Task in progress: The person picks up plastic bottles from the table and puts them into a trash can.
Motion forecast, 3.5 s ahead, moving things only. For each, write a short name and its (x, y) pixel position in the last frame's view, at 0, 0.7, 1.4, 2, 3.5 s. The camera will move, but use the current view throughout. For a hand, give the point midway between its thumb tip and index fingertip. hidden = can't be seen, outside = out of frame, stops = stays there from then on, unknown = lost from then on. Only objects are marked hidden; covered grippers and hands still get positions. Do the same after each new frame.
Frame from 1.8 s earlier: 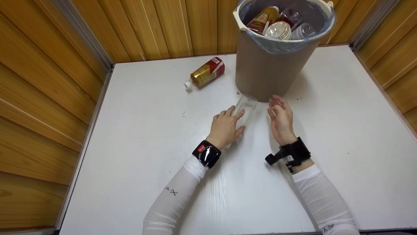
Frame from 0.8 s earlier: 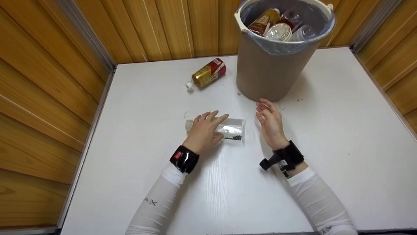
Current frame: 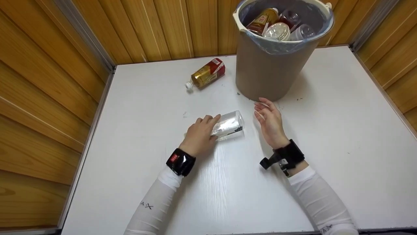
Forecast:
clear plastic bottle with white label: (220, 127) (227, 107) (235, 106) (240, 111) (257, 59)
left hand: (222, 128) (226, 111) (233, 109) (232, 111) (217, 113)
right hand: (263, 106) (254, 107) (249, 106) (248, 107) (271, 58)

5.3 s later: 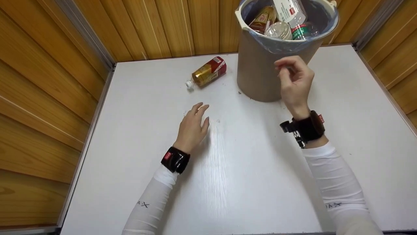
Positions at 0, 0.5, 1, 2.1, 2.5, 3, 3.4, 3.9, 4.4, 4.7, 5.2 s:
red and gold plastic bottle with white cap: (208, 72) (208, 72) (208, 72) (209, 73) (213, 88) (214, 107) (214, 108) (216, 109) (227, 105) (236, 108) (237, 108)
left hand: (212, 113) (209, 106) (208, 95) (209, 79) (211, 94) (216, 111) (224, 108) (221, 108) (227, 102) (230, 105) (221, 104)
right hand: (284, 67) (259, 94) (249, 103) (247, 106) (247, 106) (253, 105) (254, 105) (249, 102) (242, 99) (244, 101) (246, 103)

